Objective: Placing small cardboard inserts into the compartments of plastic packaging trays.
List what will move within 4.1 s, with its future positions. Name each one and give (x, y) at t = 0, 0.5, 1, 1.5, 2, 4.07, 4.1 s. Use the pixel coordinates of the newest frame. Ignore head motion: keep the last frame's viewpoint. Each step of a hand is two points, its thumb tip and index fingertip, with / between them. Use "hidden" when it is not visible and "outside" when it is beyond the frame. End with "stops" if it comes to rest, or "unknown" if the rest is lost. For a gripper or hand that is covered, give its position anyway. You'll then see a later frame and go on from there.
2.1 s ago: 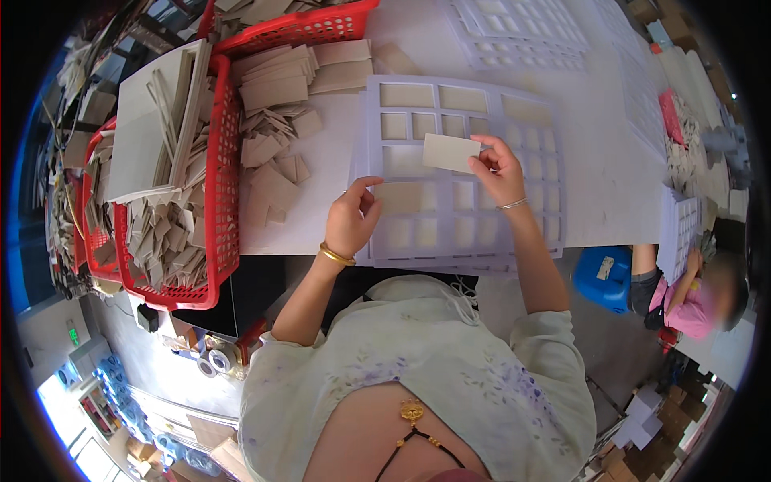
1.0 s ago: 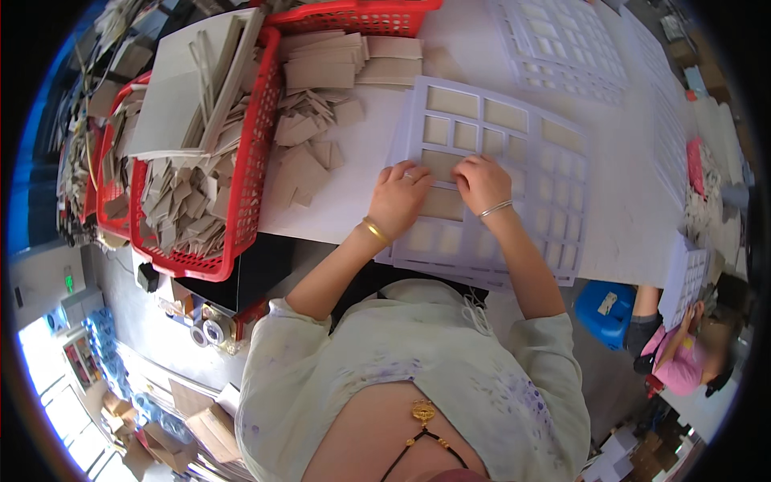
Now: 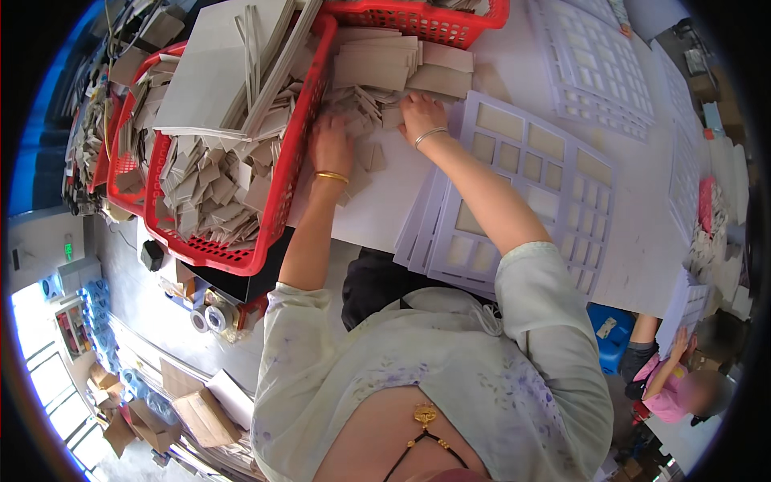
lavender compartment tray: (526, 199) (526, 199) (526, 199) (526, 199) (526, 199) (601, 238) (612, 242)
large rectangular cardboard insert: (480, 181) (480, 181) (480, 181) (480, 181) (480, 181) (549, 226) (566, 225)
large rectangular cardboard insert: (471, 221) (471, 221) (471, 221) (471, 221) (471, 221) (541, 262) (557, 259)
small cardboard insert: hidden (360, 124) (442, 233) (456, 248) (452, 247) (518, 287) (534, 289)
small cardboard insert: hidden (414, 124) (484, 208) (481, 255) (477, 254) (543, 293) (556, 294)
small cardboard insert: hidden (407, 128) (417, 158) stops
left hand: (347, 137)/(344, 119) (359, 128)/(347, 128) (427, 231)/(433, 217) (454, 239)/(457, 233) (440, 256)/(452, 250) (427, 271)/(428, 216) (428, 271)/(429, 216)
right hand: (404, 126)/(405, 109) (423, 128)/(426, 127) (494, 205)/(495, 196) (490, 250)/(489, 242) (481, 258)/(482, 253) (664, 312)/(661, 305) (667, 317)/(664, 310)

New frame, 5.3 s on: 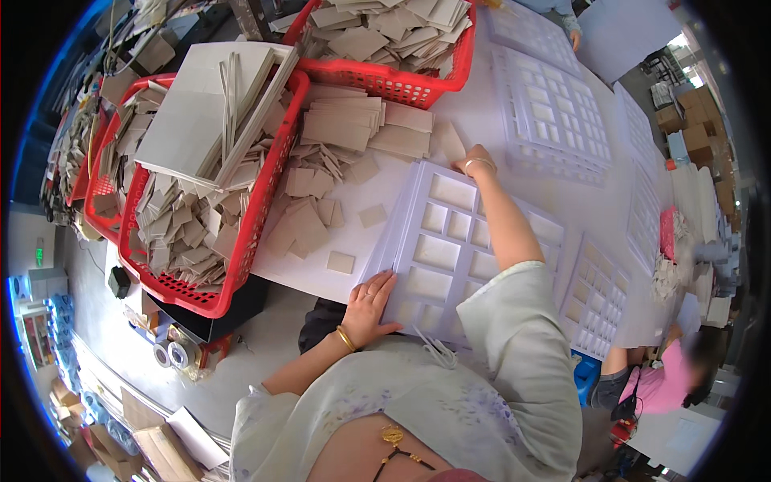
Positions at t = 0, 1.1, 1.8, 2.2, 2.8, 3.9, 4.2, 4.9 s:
long cardboard insert: (449, 143) (544, 229) stops
large rectangular cardboard insert: hidden hidden hidden hidden hidden (382, 29) (408, 30) (452, 189)
right hand: (453, 165)/(470, 158) (563, 226)/(561, 223) (552, 240)/(551, 233) (551, 249)/(551, 241) (556, 252)/(556, 247) (515, 205)/(512, 203) (515, 205)/(519, 190) (532, 210)/(541, 201)

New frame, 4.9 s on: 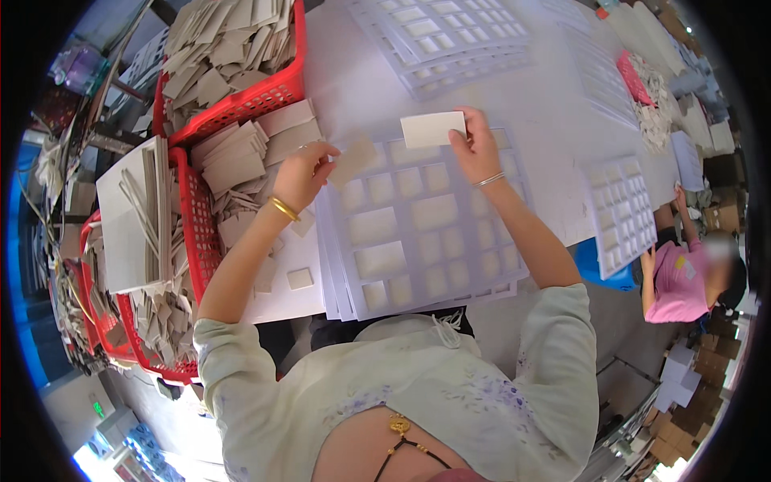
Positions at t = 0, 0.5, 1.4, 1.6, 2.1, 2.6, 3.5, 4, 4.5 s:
large rectangular cardboard insert: (432, 129) (417, 147) (416, 149) stops
small square cardboard insert: hidden hidden hidden hidden hidden hidden (178, 337) (177, 345) (341, 198)
small square cardboard insert: hidden hidden hidden hidden hidden hidden (176, 325) (311, 190) (401, 181)
left hand: (331, 169)/(335, 154) (342, 148)/(343, 147) (337, 162)/(346, 158) (332, 171)/(344, 163) (311, 244)/(318, 235) (222, 306)/(216, 301) (185, 336)/(178, 337) (181, 343)/(173, 343) (343, 200)/(338, 191)
right hand: (449, 132)/(453, 116) (434, 140)/(439, 126) (398, 152)/(381, 140) (398, 155)/(381, 150) (436, 159)/(422, 151) (312, 185)/(302, 184) (193, 319)/(190, 308) (338, 170)/(339, 162) (418, 178)/(417, 158)

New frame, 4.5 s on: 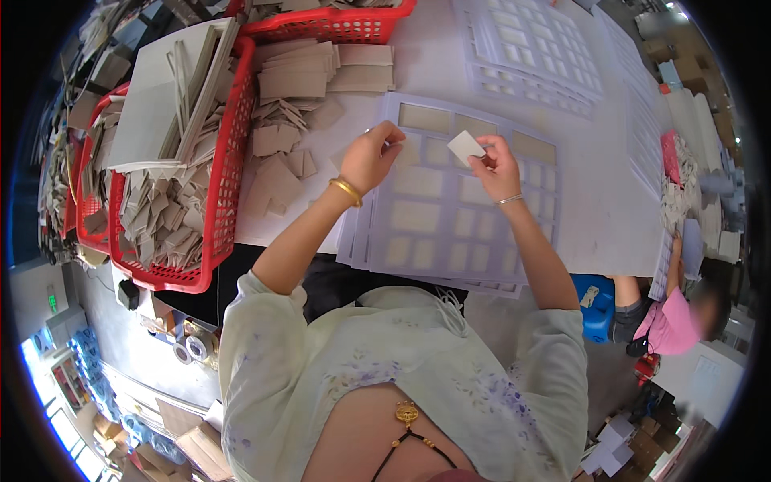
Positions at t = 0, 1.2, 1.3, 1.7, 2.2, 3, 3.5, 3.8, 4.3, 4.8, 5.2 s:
small square cardboard insert: (466, 148) (437, 151) stops
small square cardboard insert: hidden hidden hidden hidden hidden (200, 203) (389, 204) (461, 179) (457, 155) stops
small square cardboard insert: hidden hidden hidden hidden hidden hidden (400, 203) (484, 171) (514, 158) (489, 161) (486, 160)
left hand: (397, 148)/(395, 138) (401, 142)/(406, 138) (393, 151)/(400, 146) (249, 193)/(249, 182) (200, 218)/(194, 205) (193, 210)/(184, 202) (373, 203)/(374, 196) (439, 172)/(440, 165) (453, 143)/(453, 141) (452, 155)/(456, 152) (366, 194)/(372, 190)
right hand: (472, 157)/(477, 138) (445, 149)/(441, 142) (442, 149)/(439, 145) (454, 160)/(444, 156) (450, 148)/(442, 140) (399, 169)/(389, 158) (395, 201)/(391, 203) (479, 165)/(477, 158) (516, 159)/(515, 150) (488, 158)/(487, 151) (489, 161)/(491, 157)

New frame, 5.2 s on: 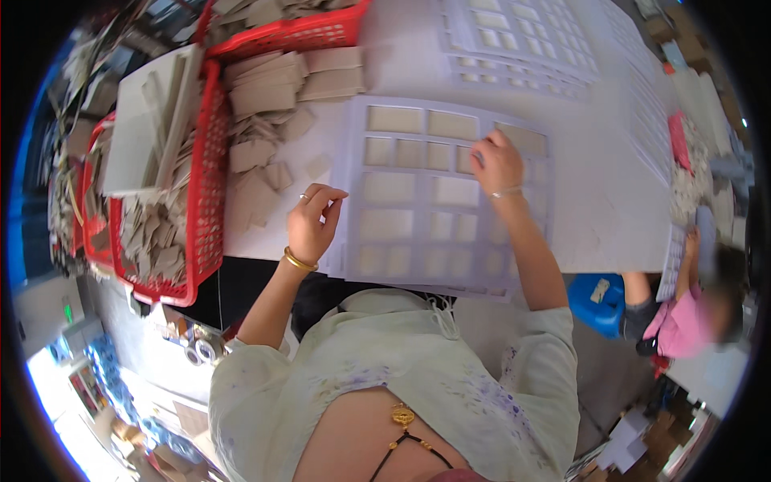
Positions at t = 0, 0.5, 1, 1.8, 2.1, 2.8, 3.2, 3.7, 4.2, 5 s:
large rectangular cardboard insert: hidden (256, 193) (256, 193) (262, 191) (315, 161) (389, 188) stops
large rectangular cardboard insert: hidden (240, 214) (241, 211) (244, 208) (247, 206) (296, 209) (370, 224) (389, 223) stops
left hand: (340, 202)/(345, 197) (278, 230)/(278, 225) (264, 201)/(245, 179) (269, 200)/(248, 180) (273, 202)/(252, 179) (276, 212)/(272, 195) (353, 227)/(352, 204) (369, 228)/(370, 206) (365, 239)/(371, 227) (311, 225)/(309, 208)
right hand: (476, 158)/(478, 153) (482, 157)/(483, 155) (308, 199)/(309, 178) (290, 194)/(296, 186) (352, 149)/(355, 143) (417, 177)/(417, 171) (419, 180)/(420, 179) (425, 185)/(426, 182) (422, 183)/(413, 178) (358, 168)/(353, 159)

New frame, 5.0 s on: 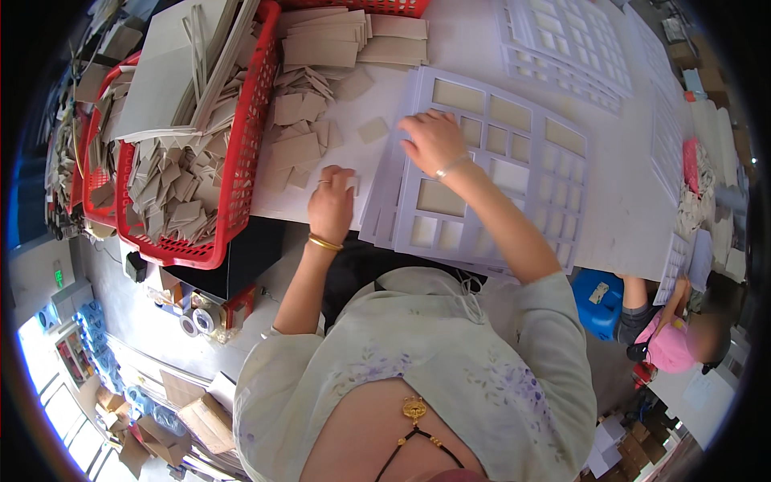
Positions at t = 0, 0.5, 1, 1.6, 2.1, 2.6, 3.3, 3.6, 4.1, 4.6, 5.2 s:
lavender compartment tray: (500, 176) (500, 176) (500, 176) (500, 176) (500, 176) (500, 176) (500, 176) (501, 180) (529, 178) (631, 216) (627, 214)
small cardboard insert: (347, 184) (346, 185) (416, 227) (421, 231) (420, 232) (418, 230) (418, 230) (417, 231) (441, 236) (582, 231) hidden
small cardboard insert: (372, 130) (364, 129) (454, 234) (448, 237) (447, 236) (446, 235) (446, 235) (444, 235) (466, 240) (594, 240) hidden
long cardboard insert: (565, 137) (565, 137) (565, 137) (565, 137) (565, 137) (565, 137) (565, 137) (566, 136) (605, 119) (668, 193) hidden
large rectangular cardboard insert: (458, 95) (458, 95) (458, 95) (458, 95) (458, 95) (458, 95) (458, 95) (458, 96) (474, 92) (617, 149) hidden
large rectangular cardboard insert: (510, 113) (510, 113) (510, 113) (510, 113) (510, 113) (510, 113) (510, 113) (510, 113) (531, 100) (642, 171) hidden
small square cardboard insert: (440, 124) (440, 124) (440, 124) (440, 124) (440, 124) (440, 124) (440, 124) (440, 123) (459, 125) (607, 162) hidden
small square cardboard insert: (471, 131) (471, 131) (471, 131) (471, 131) (471, 131) (471, 131) (471, 131) (468, 131) (488, 127) (620, 173) hidden
small square cardboard insert: (496, 140) (496, 140) (496, 140) (496, 140) (496, 140) (496, 140) (496, 140) (496, 139) (517, 133) (633, 183) hidden
small square cardboard insert: (520, 148) (520, 148) (520, 148) (520, 148) (520, 148) (520, 148) (520, 148) (519, 147) (545, 138) (644, 192) hidden
large rectangular cardboard insert: (449, 162) (450, 162) (450, 162) (450, 162) (450, 162) (450, 162) (450, 162) (450, 162) (474, 164) (607, 188) hidden
large rectangular cardboard insert: (441, 199) (441, 199) (441, 199) (441, 199) (441, 199) (441, 199) (441, 199) (439, 197) (461, 200) (597, 210) hidden
left hand: (352, 192)/(353, 175) (343, 195)/(338, 176) (404, 219)/(407, 208) (419, 221)/(423, 216) (407, 231)/(420, 224) (404, 243)/(421, 233) (398, 256)/(395, 200) (394, 253)/(395, 203) stops
right hand: (410, 140)/(406, 130) (372, 139)/(366, 128) (462, 225)/(465, 223) (452, 231)/(453, 225) (454, 235)/(456, 230) (455, 245)/(450, 238) (570, 259)/(582, 256) (575, 263)/(581, 261) (617, 282)/(614, 274) (662, 303)/(659, 302) (558, 126)/(556, 122)

